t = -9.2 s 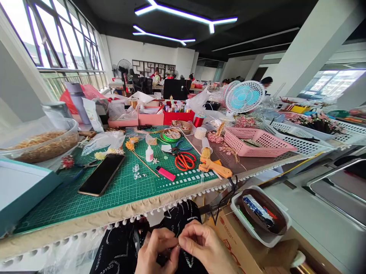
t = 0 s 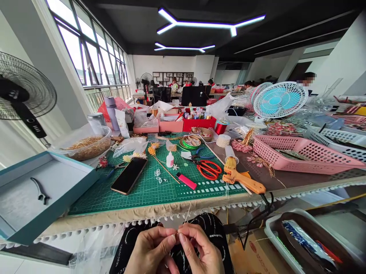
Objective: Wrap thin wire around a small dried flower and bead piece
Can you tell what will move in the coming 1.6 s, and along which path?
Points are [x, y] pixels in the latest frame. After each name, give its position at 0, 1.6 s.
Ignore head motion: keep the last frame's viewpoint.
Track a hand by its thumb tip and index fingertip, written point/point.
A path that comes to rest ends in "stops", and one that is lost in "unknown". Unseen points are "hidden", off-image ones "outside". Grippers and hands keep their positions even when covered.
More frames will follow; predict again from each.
left hand: [178, 233]/[178, 238] [182, 240]/[178, 239]

